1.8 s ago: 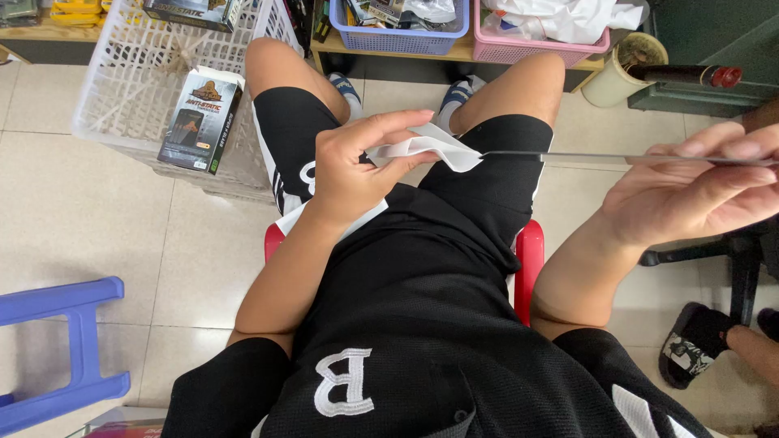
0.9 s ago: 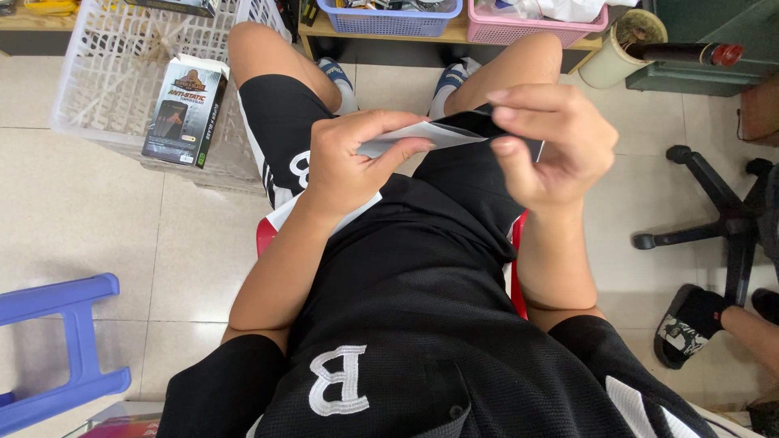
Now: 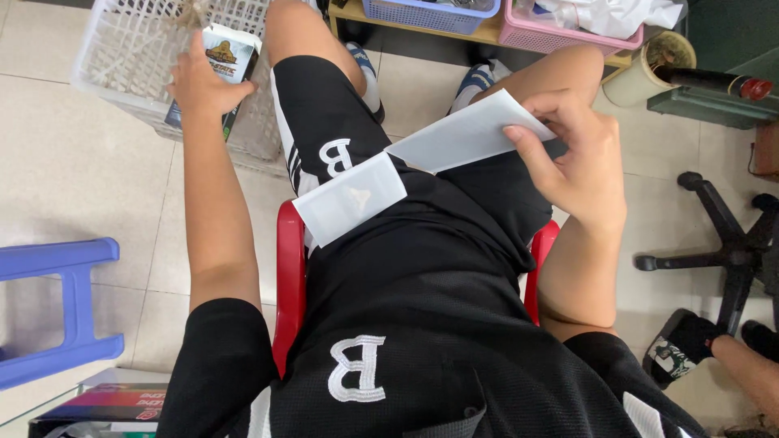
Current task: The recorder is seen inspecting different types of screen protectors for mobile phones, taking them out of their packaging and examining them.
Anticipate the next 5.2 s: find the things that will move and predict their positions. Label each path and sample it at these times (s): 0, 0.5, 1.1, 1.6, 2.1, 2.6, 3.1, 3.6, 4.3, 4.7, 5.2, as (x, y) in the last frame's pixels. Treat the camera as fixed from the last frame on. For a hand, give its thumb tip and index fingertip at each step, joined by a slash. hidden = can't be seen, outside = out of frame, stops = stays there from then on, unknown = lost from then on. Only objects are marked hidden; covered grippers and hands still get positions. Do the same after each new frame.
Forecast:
white protective sleeve: (469, 134) (479, 106) (449, 112) (457, 97) hidden hidden hidden hidden hidden hidden hidden
white protective sleeve: (349, 198) (349, 198) (349, 198) (349, 198) (349, 198) (354, 188) (437, 166) (523, 178) (501, 215) (463, 142) (480, 158)
black glass screen protector with gold print: hidden hidden hidden hidden hidden hidden hidden hidden (541, 204) (569, 244) (490, 193)
screen protector box labeled A12: (219, 75) (334, 70) (371, 92) (371, 107) (350, 80) (220, 82) (223, 92) stops
left hand: (253, 93)/(202, 35) (344, 92)/(316, 35) (379, 121)/(368, 43) (384, 138)/(390, 54) (370, 131)/(333, 27) (251, 100)/(197, 25) (402, 158)/(438, 74) (490, 219)/(527, 146) (468, 253)/(506, 194) (449, 146)/(494, 125) (466, 174)/(523, 188)
right hand: (509, 127)/(528, 119) (551, 123)/(598, 101) (498, 123)/(522, 107) (504, 104)/(531, 80) (432, 132)/(439, 77) (383, 173)/(378, 153) (486, 128)/(502, 123) (547, 186)/(554, 166) (544, 211)/(564, 192) (687, 190)/(665, 181) (545, 130)/(542, 126)

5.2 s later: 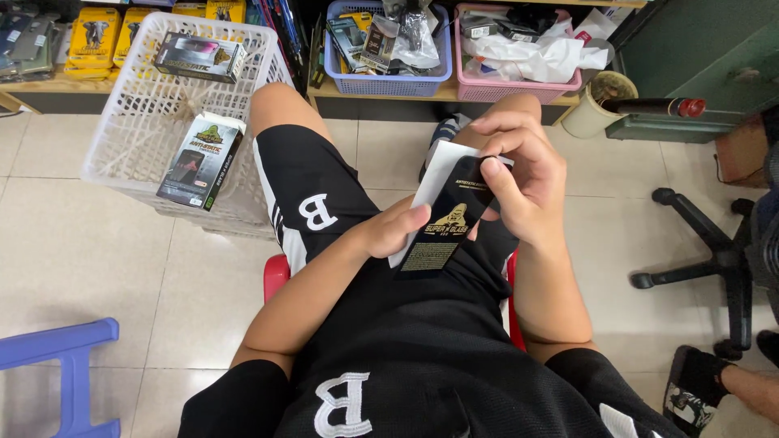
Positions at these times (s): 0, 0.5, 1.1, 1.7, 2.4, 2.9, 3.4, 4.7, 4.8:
white protective sleeve: (428, 189) (335, 112) (337, 112) (366, 121) (436, 179) (425, 200) (435, 186) (419, 180) (422, 181)
black glass screen protector with gold print: (450, 219) (384, 140) (388, 144) (416, 159) (463, 219) (471, 219) (612, 181) hidden hidden
left hand: (424, 205)/(483, 213) (341, 127)/(416, 104) (344, 127)/(413, 103) (374, 143)/(419, 138) (431, 212)/(478, 223) (441, 202)/(451, 178) (423, 190)/(431, 147) (433, 184)/(430, 163) (433, 187)/(434, 164)
right hand: (486, 160)/(486, 157) (390, 264)/(361, 231) (393, 286)/(367, 233) (453, 245)/(392, 189) (526, 203)/(520, 141) (503, 205)/(503, 179) (687, 184)/(701, 173) (445, 186)/(452, 172) (443, 183)/(453, 152)

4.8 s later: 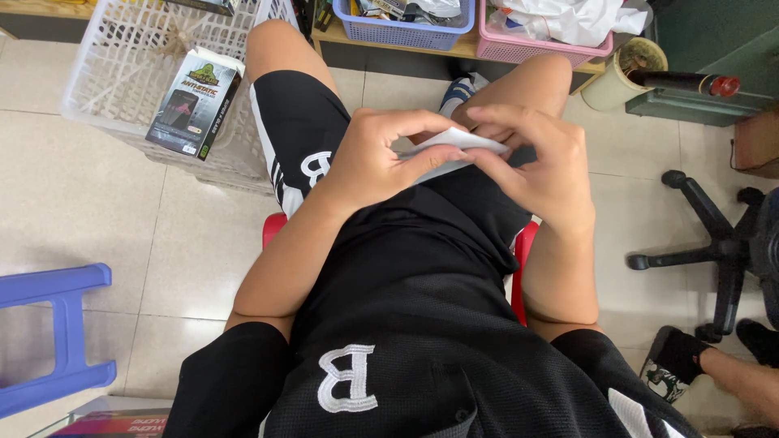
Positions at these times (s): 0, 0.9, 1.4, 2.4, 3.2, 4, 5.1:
white protective sleeve: (450, 148) (476, 142) (464, 110) (419, 106) hidden hidden hidden
screen protector box labeled A12: (195, 103) (208, 73) (344, 118) (353, 123) (366, 141) (393, 166) (397, 174)
left hand: (454, 155)/(457, 129) (245, 89)/(185, 20) (375, 145)/(360, 77) (384, 151)/(374, 79) (397, 175)/(360, 95) (428, 201)/(408, 150) (432, 210)/(416, 164)
right hand: (465, 151)/(480, 116) (512, 130)/(525, 116) (543, 118)/(565, 114) (454, 125)/(465, 91) (399, 168)/(395, 109) (428, 184)/(417, 134) (440, 188)/(412, 154)

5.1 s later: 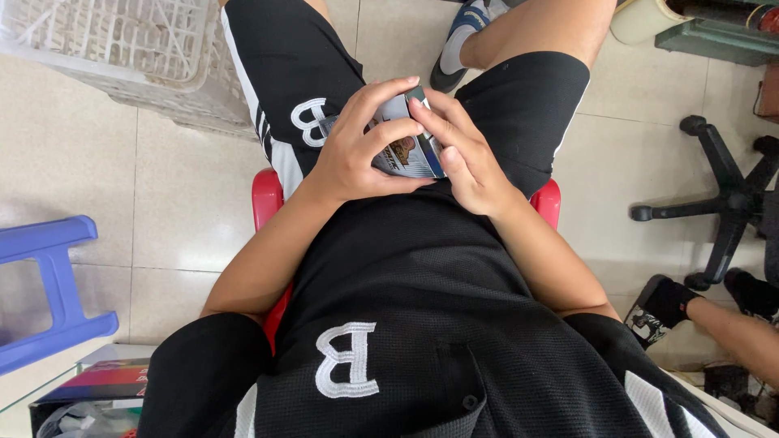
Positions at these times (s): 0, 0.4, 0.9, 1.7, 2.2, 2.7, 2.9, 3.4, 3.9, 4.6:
screen protector box labeled A12: (396, 137) (394, 133) (391, 131) (386, 120) (383, 119) (388, 110) (391, 108) (392, 115) (376, 102) (435, 72)
left hand: (434, 176)/(419, 123) (435, 174)/(419, 123) (441, 183)/(425, 144) (434, 159)/(405, 146) (436, 158)/(413, 141) (434, 141)/(419, 115) (436, 150)/(422, 117) (427, 154)/(396, 86) (401, 153)/(367, 47) (431, 109)/(524, 52)
right hand: (446, 154)/(414, 109) (441, 145)/(426, 102) (442, 169)/(425, 96) (422, 157)/(418, 113) (430, 145)/(424, 111) (430, 140)/(425, 107) (438, 134)/(424, 105) (429, 144)/(420, 106) (429, 178)/(412, 116) (523, 93)/(482, 90)

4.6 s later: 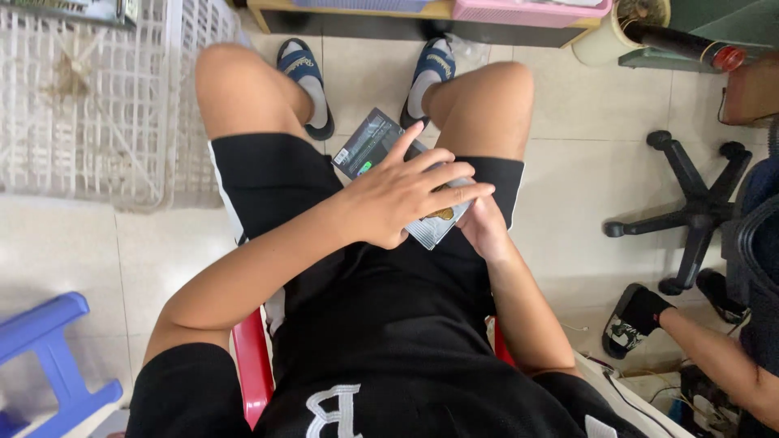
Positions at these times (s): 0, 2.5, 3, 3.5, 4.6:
screen protector box labeled A31: (79, 10) hidden outside (255, 94) (420, 307)
right hand: (493, 194)/(453, 170) (341, 50)/(323, 21) (351, 67)/(336, 41) (358, 143)/(366, 65) (465, 160)/(438, 140)

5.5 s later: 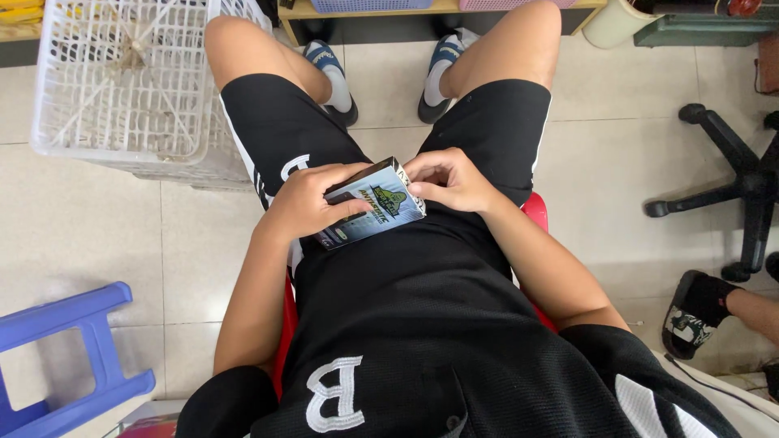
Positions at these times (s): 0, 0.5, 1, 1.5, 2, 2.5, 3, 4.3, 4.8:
screen protector box labeled A31: (369, 203) (373, 202) (370, 199) (380, 164) (343, 205) (212, 159) (177, 101) (122, 111) (122, 111)
stack of white sleeved screen protectors: hidden hidden hidden hidden hidden (438, 156) (395, 164) (331, 213) (315, 251)
left hand: (372, 210)/(374, 168) (378, 208)/(375, 168) (372, 206)/(370, 170) (331, 227)/(335, 132) (370, 269)/(320, 127) (191, 228)/(153, 94) (134, 119)/(152, 94) (348, 214)/(329, 155) (338, 225)/(325, 165)
right hand: (413, 184)/(402, 177) (427, 188)/(413, 171) (415, 183)/(402, 145) (443, 138)/(438, 106) (473, 139)/(405, 139) (472, 160)/(446, 136) (427, 164)/(417, 143) (360, 171)/(353, 161) (377, 157)/(378, 154)

